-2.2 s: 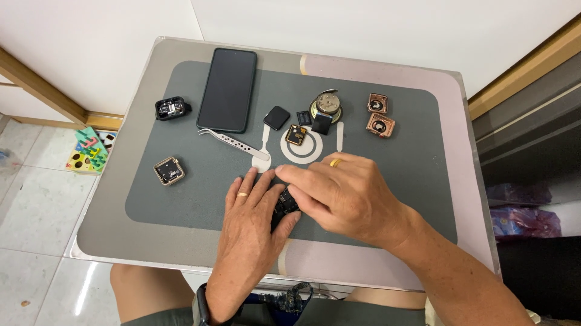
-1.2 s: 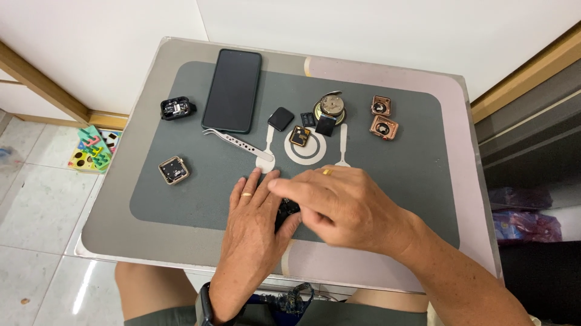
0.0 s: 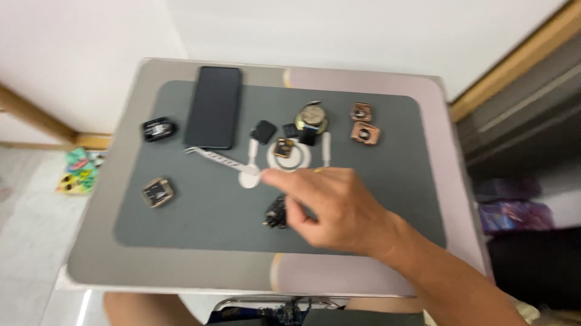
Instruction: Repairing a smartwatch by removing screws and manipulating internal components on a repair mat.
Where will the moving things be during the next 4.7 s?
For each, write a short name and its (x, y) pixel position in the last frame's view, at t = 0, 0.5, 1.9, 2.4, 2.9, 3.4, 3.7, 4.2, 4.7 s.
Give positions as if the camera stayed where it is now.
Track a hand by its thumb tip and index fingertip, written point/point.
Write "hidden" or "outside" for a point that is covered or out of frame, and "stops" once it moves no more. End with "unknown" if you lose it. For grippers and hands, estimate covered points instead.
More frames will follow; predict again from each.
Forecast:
opened black smartwatch body: (276, 213) (276, 213) (281, 214) (277, 225) (276, 224) (275, 226) (276, 226) (279, 224) (276, 221)
right hand: (297, 191)/(266, 178) (301, 200)/(260, 187) (284, 189)/(271, 176) (286, 197)/(264, 187) (291, 196)/(260, 192) (291, 205)/(255, 200) (284, 194)/(261, 192) (286, 194)/(263, 190) (292, 199)/(259, 195)

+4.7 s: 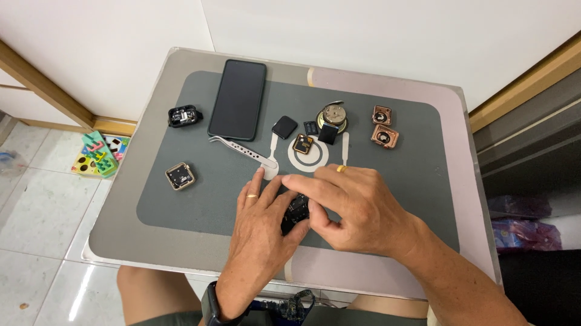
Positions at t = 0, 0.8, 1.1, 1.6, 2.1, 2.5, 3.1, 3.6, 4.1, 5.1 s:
right hand: (319, 188)/(290, 181) (316, 185)/(291, 178) (303, 185)/(290, 179) (310, 184)/(292, 176) (318, 191)/(285, 185) (316, 186)/(289, 178) (307, 183)/(294, 177) (317, 188)/(290, 187) (304, 186)/(292, 180) (324, 197)/(291, 181)

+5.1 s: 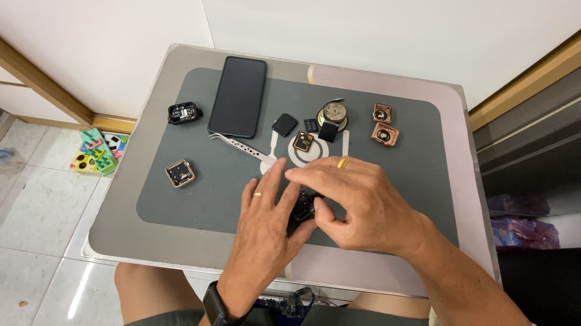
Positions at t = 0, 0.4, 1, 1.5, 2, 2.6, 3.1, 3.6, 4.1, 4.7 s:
small precision screwdriver: (314, 193) (326, 185) hidden hidden hidden hidden hidden hidden hidden hidden
left hand: (312, 221)/(301, 175) (312, 219)/(297, 191) (310, 216)/(300, 184) (309, 214)/(300, 183) (309, 214)/(298, 183) (308, 214)/(296, 184) (309, 222)/(298, 193) stops
right hand: (326, 194)/(293, 178) (323, 177)/(301, 165) (317, 188)/(287, 180) (322, 187)/(290, 182) (315, 185)/(293, 183) (320, 182)/(298, 183) (318, 173)/(310, 177) (322, 183)/(299, 179) (326, 189)/(299, 174) (325, 186)/(294, 174)

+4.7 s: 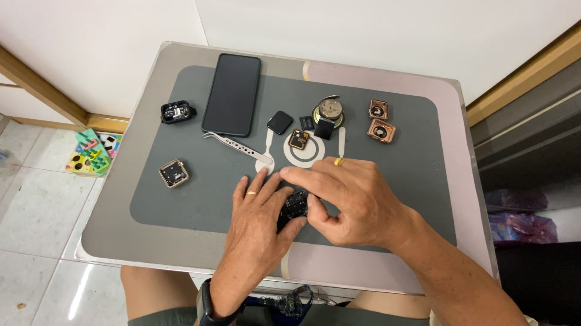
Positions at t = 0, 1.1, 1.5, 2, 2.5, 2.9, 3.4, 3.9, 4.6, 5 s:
right hand: (319, 185)/(287, 174) (313, 184)/(286, 173) (317, 183)/(288, 170) (317, 188)/(284, 182) (310, 185)/(286, 181) (311, 183)/(290, 182) (311, 183)/(292, 181) (308, 180)/(288, 171) (307, 181)/(287, 174) (299, 182)/(294, 168)

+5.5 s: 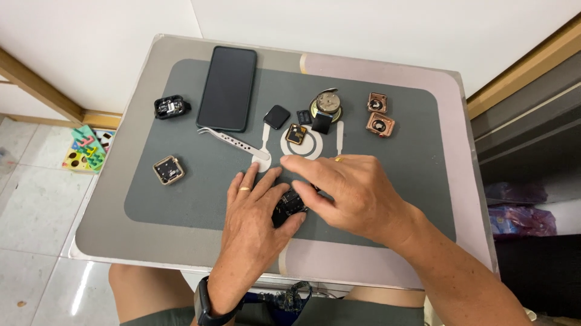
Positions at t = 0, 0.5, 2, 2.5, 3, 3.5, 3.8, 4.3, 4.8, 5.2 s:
left hand: (300, 215)/(289, 187) (299, 212)/(291, 184) (302, 216)/(288, 188) (303, 213)/(291, 167) (303, 211)/(288, 178) (306, 218)/(296, 192) (306, 219)/(296, 193) (305, 221)/(294, 193) (304, 217)/(293, 186) (303, 217)/(289, 186)
right hand: (303, 174)/(286, 163) (303, 182)/(277, 173) (302, 174)/(291, 165) (315, 188)/(282, 168) (305, 180)/(286, 169) (304, 179)/(285, 172) (309, 181)/(284, 169) (310, 175)/(287, 166) (317, 185)/(282, 175) (317, 189)/(280, 179)

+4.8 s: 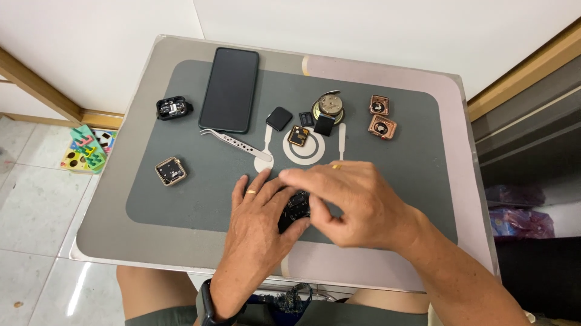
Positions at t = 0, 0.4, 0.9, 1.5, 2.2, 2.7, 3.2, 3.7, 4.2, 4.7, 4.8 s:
right hand: (320, 187)/(286, 178) (320, 191)/(284, 182) (307, 181)/(291, 176) (316, 185)/(289, 180) (305, 183)/(289, 179) (308, 179)/(293, 172) (315, 185)/(284, 177) (314, 180)/(290, 174) (311, 179)/(298, 173) (305, 179)/(298, 173) (311, 182)/(295, 171)

